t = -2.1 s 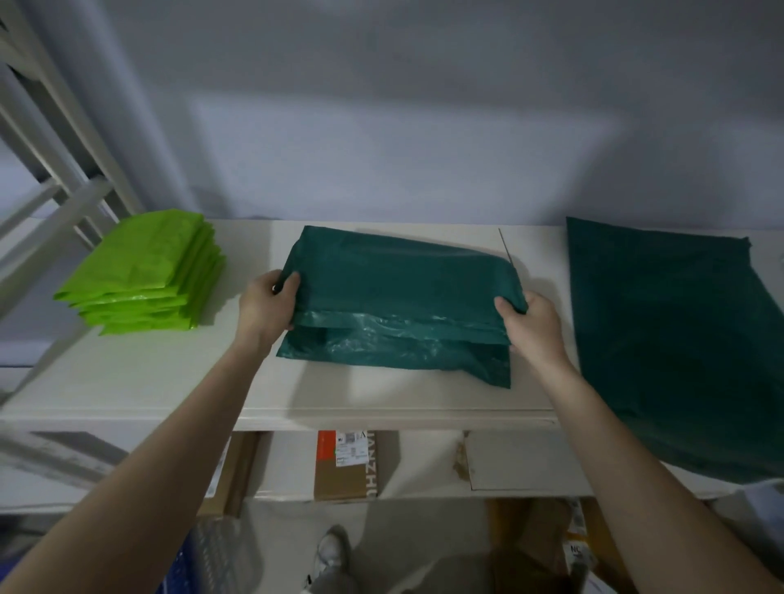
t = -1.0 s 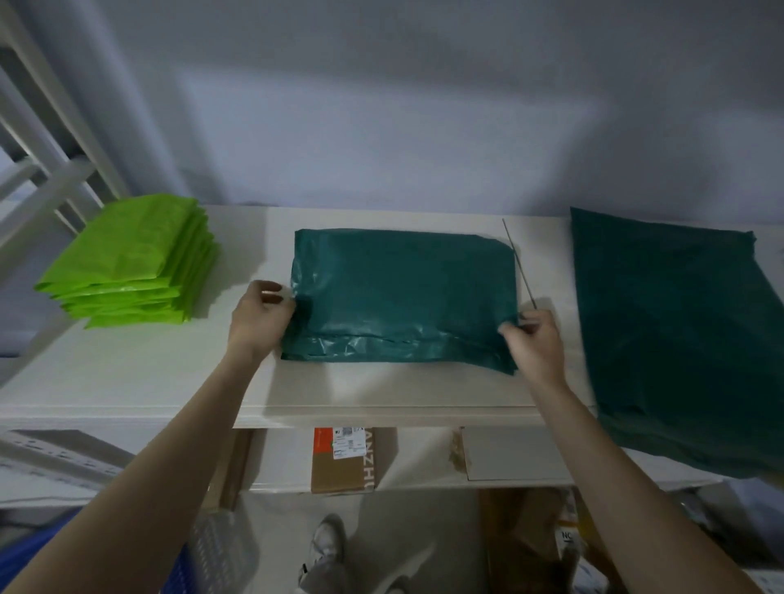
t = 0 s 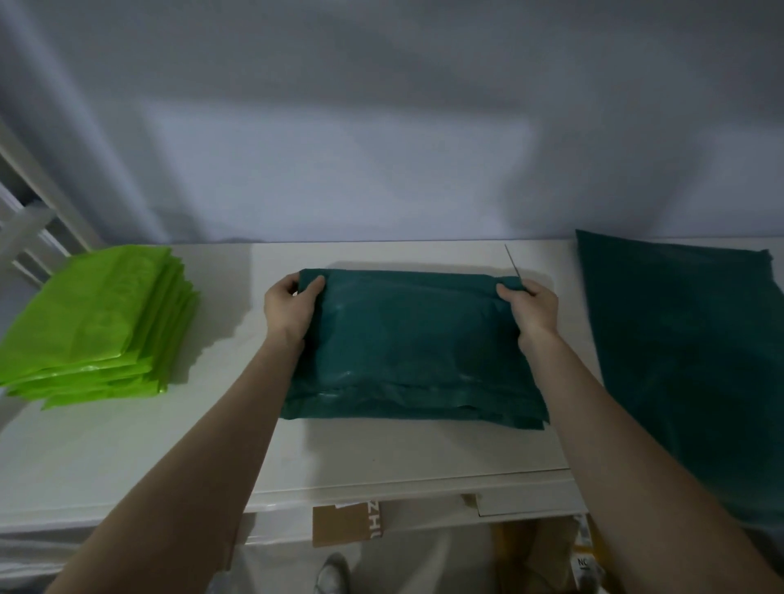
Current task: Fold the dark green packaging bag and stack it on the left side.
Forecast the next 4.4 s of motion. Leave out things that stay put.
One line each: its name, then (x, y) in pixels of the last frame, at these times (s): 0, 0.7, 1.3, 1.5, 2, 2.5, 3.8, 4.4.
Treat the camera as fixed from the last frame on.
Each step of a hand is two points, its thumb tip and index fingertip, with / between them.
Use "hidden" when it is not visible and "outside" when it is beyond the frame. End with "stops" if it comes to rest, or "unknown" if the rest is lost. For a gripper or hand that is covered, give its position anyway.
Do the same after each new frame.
left hand: (323, 276)/(321, 278) (387, 276)/(376, 251) (389, 289)/(377, 261) (351, 293)/(344, 262) (347, 427)/(351, 392) (342, 442)/(342, 411) (433, 459)/(433, 413) (451, 443)/(449, 393)
right hand: (494, 288)/(496, 288) (423, 284)/(437, 257) (422, 288)/(437, 267) (421, 299)/(428, 270) (353, 437)/(354, 401) (349, 439)/(362, 411) (430, 447)/(446, 414) (461, 441)/(476, 412)

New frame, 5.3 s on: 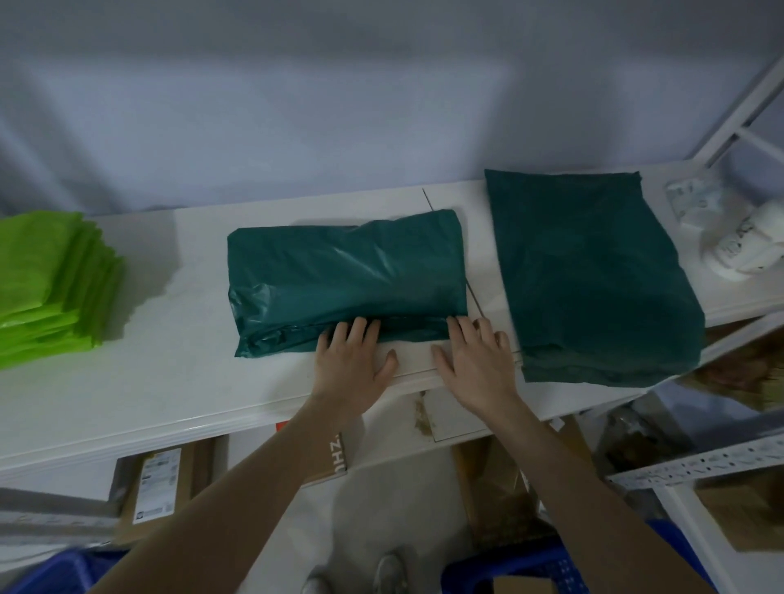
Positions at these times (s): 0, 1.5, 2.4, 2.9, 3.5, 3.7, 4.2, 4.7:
dark green packaging bag: (348, 282) (264, 264) (222, 271) (213, 269) (170, 274) stops
dark green packaging bag: (590, 274) (590, 274) (590, 274) (590, 274) (590, 274) (590, 274) (583, 280) (539, 294)
left hand: (394, 349)/(374, 318) (274, 242)/(228, 226) (165, 249)/(155, 235) (200, 215)/(185, 180) (461, 224)/(445, 199) (515, 250)/(493, 229) (520, 272)/(511, 249) (484, 259)/(482, 230)
right hand: (437, 342)/(454, 322) (288, 256)/(305, 230) (183, 274)/(192, 239) (238, 228)/(246, 198) (538, 220)/(545, 195) (594, 250)/(604, 225) (650, 289)/(675, 271) (614, 250)/(631, 235)

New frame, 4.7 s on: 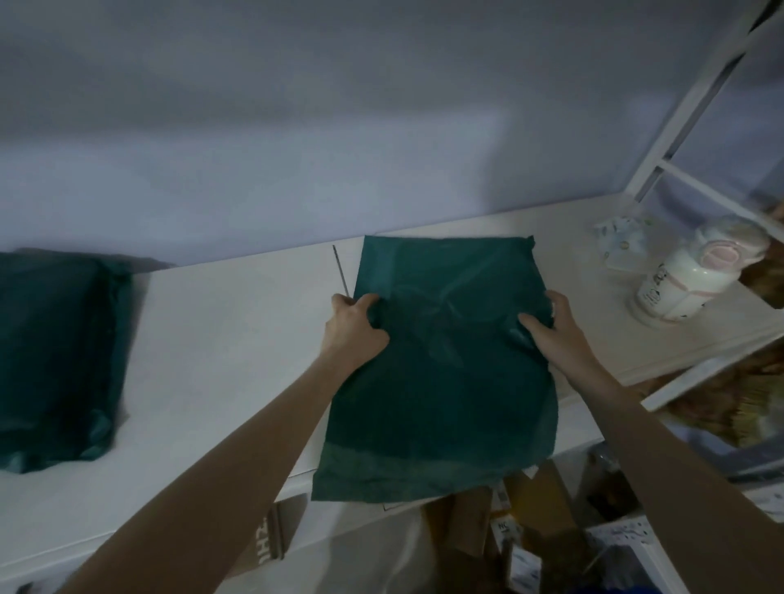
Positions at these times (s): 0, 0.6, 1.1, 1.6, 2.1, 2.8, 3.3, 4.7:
dark green packaging bag: (446, 361) (301, 430) (299, 424) (303, 420) (305, 420) (298, 419) (296, 419) (293, 423)
left hand: (375, 330)/(378, 294) (125, 371)/(145, 372) (230, 321)/(217, 289) (236, 320)/(232, 298) (236, 314)/(208, 296) (326, 300)/(318, 278) (329, 303)/(321, 278) (196, 306)/(200, 295)
right hand: (517, 311)/(539, 290) (335, 317)/(335, 293) (237, 320)/(239, 291) (244, 316)/(261, 291) (300, 290)/(317, 269) (363, 288)/(362, 307) (351, 271)/(349, 275) (213, 310)/(226, 290)

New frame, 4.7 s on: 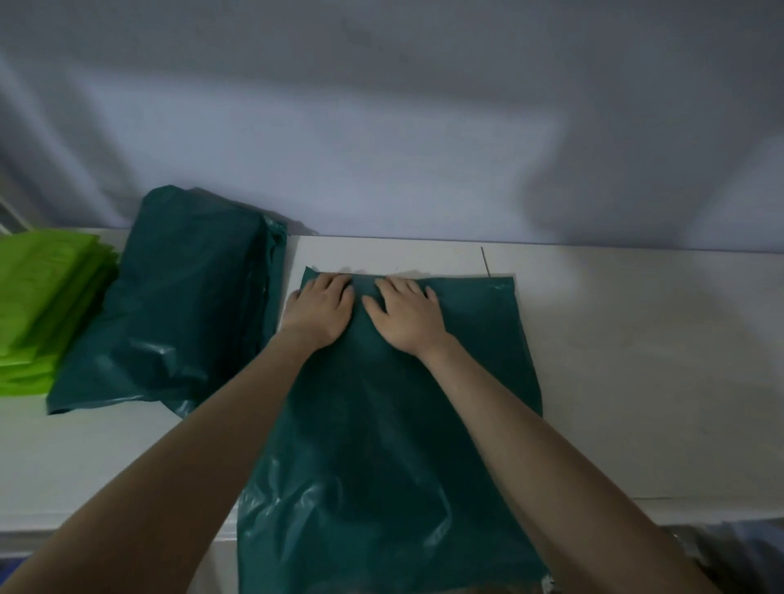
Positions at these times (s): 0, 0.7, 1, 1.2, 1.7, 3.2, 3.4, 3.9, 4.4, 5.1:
dark green packaging bag: (398, 423) (399, 424) (400, 418) (399, 410) (393, 388) (396, 369) (400, 364) (413, 376) (417, 382) (425, 382)
left hand: (350, 285)/(349, 273) (372, 310)/(355, 271) (398, 348)/(378, 296) (397, 320)/(376, 274) (385, 306)/(367, 266) (388, 414)/(387, 365) (391, 412)/(383, 361) (403, 433)/(389, 370) (362, 479)/(342, 398) (313, 490)/(322, 460)
right hand: (368, 294)/(377, 274) (439, 304)/(451, 276) (429, 348)/(450, 309) (426, 318)/(446, 284) (414, 312)/(439, 274) (399, 419)/(418, 371) (471, 414)/(490, 373) (446, 436)/(456, 381) (489, 478)/(494, 412) (564, 505)/(548, 460)

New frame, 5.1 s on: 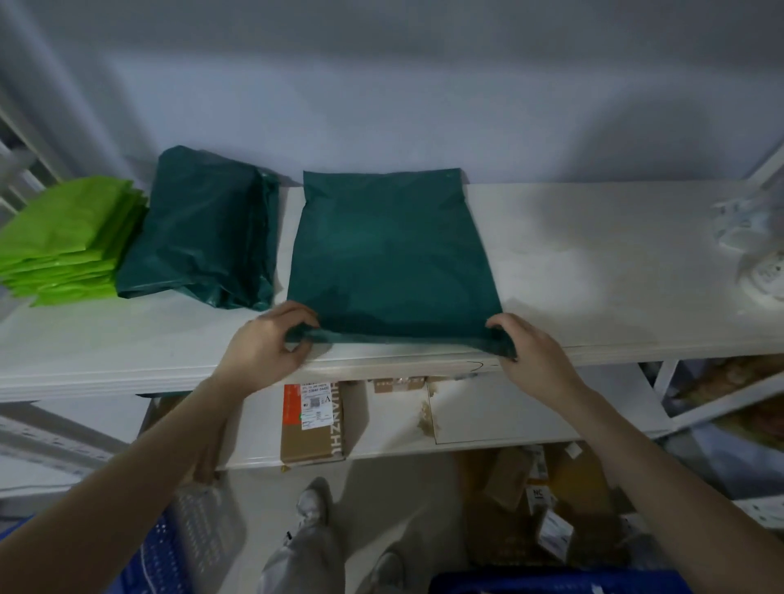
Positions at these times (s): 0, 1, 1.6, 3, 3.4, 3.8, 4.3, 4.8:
dark green packaging bag: (390, 263) (385, 273) (397, 289) (396, 294) (398, 274) (402, 247) (387, 217) (386, 230)
left hand: (311, 337)/(317, 326) (289, 207)/(287, 199) (308, 210)/(300, 205) (310, 233)/(307, 231) (314, 200)/(310, 199) (329, 153)/(327, 147) (345, 187)/(350, 165) (369, 265)/(355, 227)
right hand: (500, 351)/(487, 320) (499, 211)/(507, 242) (492, 232)/(490, 247) (479, 249)/(481, 247) (495, 227)/(503, 218) (391, 185)/(392, 177) (425, 217)/(429, 217) (419, 236)/(413, 269)

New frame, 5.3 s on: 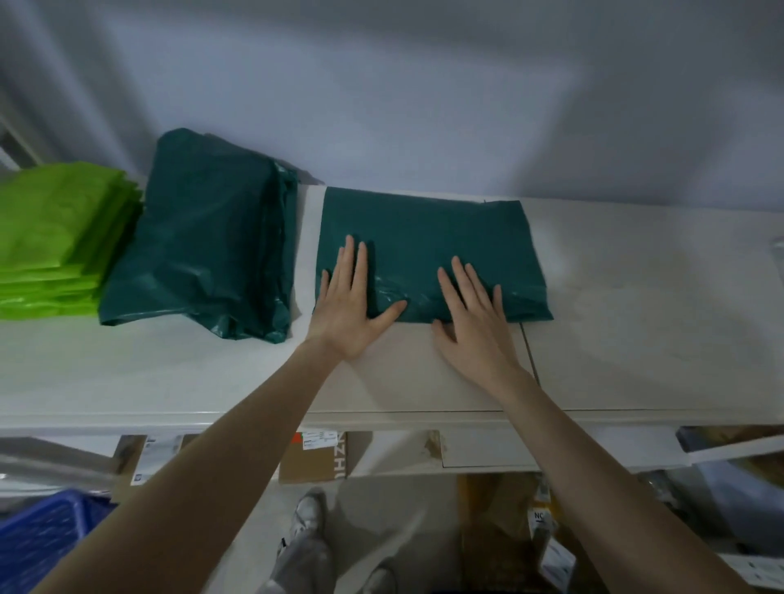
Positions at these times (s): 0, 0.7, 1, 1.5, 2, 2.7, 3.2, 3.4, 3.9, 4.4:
dark green packaging bag: (429, 257) (427, 257) (427, 257) (427, 257) (426, 255) (434, 260) (431, 267) (420, 285) (378, 254) (330, 252)
left hand: (401, 301)/(362, 241) (341, 323)/(338, 287) (352, 319)/(348, 281) (380, 325)/(368, 278) (381, 328)/(368, 282) (377, 324)/(367, 288) (421, 301)/(415, 263) (390, 280)/(379, 254) (339, 240)/(323, 206) (308, 217)/(302, 171)
right hand: (437, 318)/(441, 267) (346, 332)/(350, 313) (357, 329)/(362, 311) (415, 320)/(429, 288) (490, 318)/(507, 293) (518, 300)/(529, 294) (476, 246)/(486, 204) (465, 255)/(472, 231) (411, 245)/(436, 208) (358, 235)/(379, 199)

